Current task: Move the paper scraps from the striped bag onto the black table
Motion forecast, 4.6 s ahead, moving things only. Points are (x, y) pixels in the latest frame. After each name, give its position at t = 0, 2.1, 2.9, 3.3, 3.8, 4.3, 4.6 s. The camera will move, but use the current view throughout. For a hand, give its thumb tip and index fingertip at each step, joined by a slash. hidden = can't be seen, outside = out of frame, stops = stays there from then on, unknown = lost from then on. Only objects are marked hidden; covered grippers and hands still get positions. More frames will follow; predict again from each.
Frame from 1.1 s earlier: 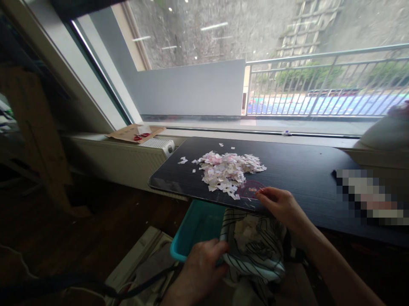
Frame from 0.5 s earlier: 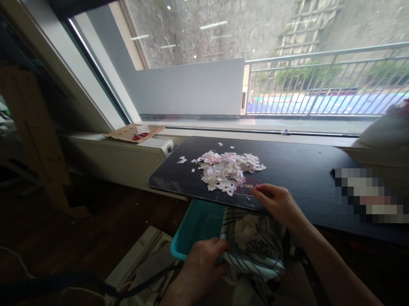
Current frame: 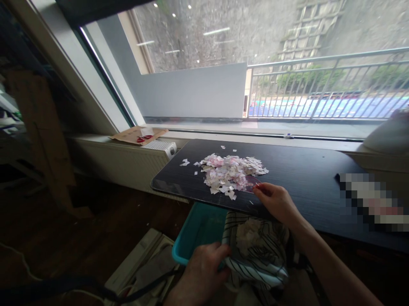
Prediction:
pink transparent protractor: (247, 184) (224, 169) (231, 171) (246, 182) (248, 195) (255, 204) (258, 199)
teal plastic basin with striped bag: (226, 243) hidden hidden hidden (231, 245) (214, 245) (215, 247)
right hand: (253, 188)/(252, 191) (235, 166)/(232, 170) (245, 175)/(239, 173) (260, 190)/(255, 187) (261, 201)/(258, 207) (265, 207)/(261, 210) (268, 207)/(263, 207)

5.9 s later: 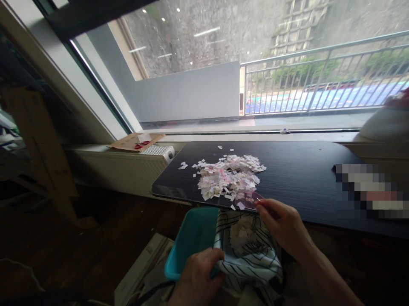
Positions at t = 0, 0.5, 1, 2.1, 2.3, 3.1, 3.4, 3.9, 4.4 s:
pink transparent protractor: (250, 200) (259, 198) (253, 199) (246, 197) (251, 198) (260, 205) (262, 194) (255, 200) (259, 194)
teal plastic basin with striped bag: (219, 246) (218, 246) (219, 246) (221, 246) (221, 246) (221, 246) (228, 247) stops
left hand: (215, 275)/(225, 266) (216, 273)/(226, 265) (216, 273)/(225, 264) (216, 277)/(227, 265) (217, 278)/(227, 266) (218, 276)/(228, 267) (223, 282)/(235, 273) stops
right hand: (258, 208)/(254, 208) (269, 204)/(264, 205) (261, 206)/(257, 205) (256, 203)/(253, 203) (258, 204)/(255, 205) (271, 211)/(268, 211) (271, 203)/(267, 201) (265, 203)/(261, 203) (267, 203)/(263, 202)

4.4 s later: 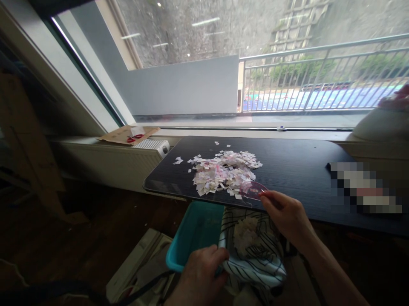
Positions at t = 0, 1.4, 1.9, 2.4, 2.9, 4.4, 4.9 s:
teal plastic basin with striped bag: (221, 241) (223, 241) (222, 241) (222, 241) (233, 240) stops
left hand: (216, 275)/(228, 265) (218, 274)/(230, 263) (217, 273)/(228, 263) (216, 273)/(228, 262) (232, 265)/(236, 264) (229, 274)/(237, 264) (226, 272)/(236, 264)

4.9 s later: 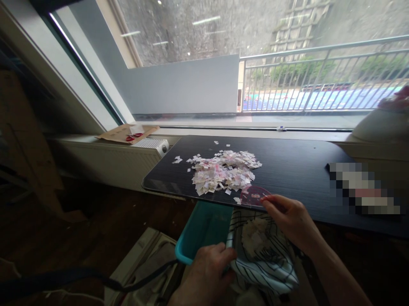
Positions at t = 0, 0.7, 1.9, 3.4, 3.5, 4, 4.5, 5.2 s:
pink transparent protractor: (255, 196) (262, 186) (240, 187) (258, 177) (263, 177) (265, 189) (258, 188) (253, 193)
teal plastic basin with striped bag: (231, 241) (224, 239) (224, 239) (223, 239) (223, 239) (229, 238) (241, 241) (242, 241)
left hand: (224, 271)/(234, 263) (218, 267)/(228, 260) (218, 267)/(229, 257) (215, 267)/(226, 258) (217, 266)/(228, 258) (225, 267)/(234, 259) (239, 273)/(245, 262) (240, 272)/(246, 263)
right hand: (264, 201)/(260, 202) (270, 195)/(266, 194) (250, 193)/(246, 195) (264, 180)/(260, 184) (268, 182)/(265, 185) (275, 193)/(270, 196) (264, 195)/(261, 196) (263, 198)/(259, 199)

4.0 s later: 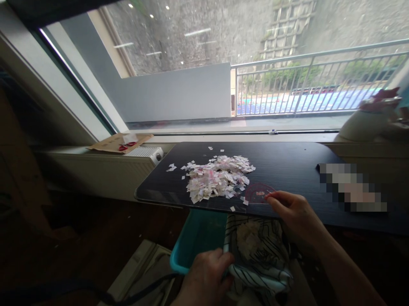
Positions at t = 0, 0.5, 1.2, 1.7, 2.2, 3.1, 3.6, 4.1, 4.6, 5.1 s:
pink transparent protractor: (259, 193) (252, 193) (248, 198) (230, 193) (233, 194) (227, 199) (241, 202) (248, 204) (258, 199) (269, 198)
teal plastic basin with striped bag: (226, 247) (239, 249) (240, 248) (239, 250) (239, 248) (240, 247) (211, 245) (212, 245) (214, 245) (216, 245)
left hand: (224, 278)/(232, 269) (238, 284)/(244, 271) (239, 282)/(244, 272) (239, 285)/(245, 271) (240, 286)/(244, 272) (240, 284)/(243, 272) (208, 272)/(217, 264) (210, 270)/(219, 262) (211, 271)/(221, 264) (213, 272)/(224, 265)
right hand: (269, 197)/(265, 200) (259, 200)/(256, 200) (258, 203)/(254, 204) (239, 200)/(236, 200) (241, 198)/(239, 201) (234, 203)/(232, 205) (250, 205)/(247, 208) (256, 209)/(253, 211) (267, 206)/(264, 205) (277, 207)/(274, 206)

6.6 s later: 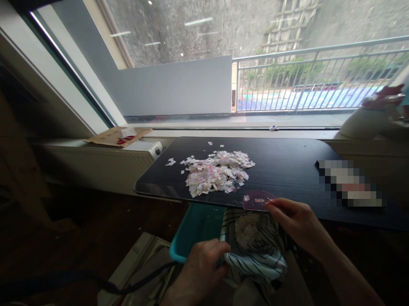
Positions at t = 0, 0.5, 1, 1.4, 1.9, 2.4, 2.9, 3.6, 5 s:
pink transparent protractor: (258, 201) (255, 191) (253, 200) (248, 187) (241, 186) (244, 195) (237, 186) (256, 189) (245, 193)
teal plastic basin with striped bag: (224, 239) (247, 240) (244, 238) (217, 241) (230, 243) (228, 242) (222, 240) (225, 238) (242, 240)
left hand: (220, 264)/(230, 257) (248, 267)/(252, 258) (244, 264)/(248, 256) (211, 268)/(223, 260) (225, 275)/(233, 266) (222, 271)/(232, 262) (217, 267)/(228, 258) (219, 266)/(229, 259) (242, 273)/(246, 262)
right hand: (268, 204)/(264, 207) (262, 200)/(258, 199) (264, 204)/(260, 206) (256, 192)/(253, 193) (250, 193)/(246, 193) (254, 198)/(251, 203) (246, 191)/(243, 193) (264, 197)/(260, 199) (254, 200)/(250, 200)

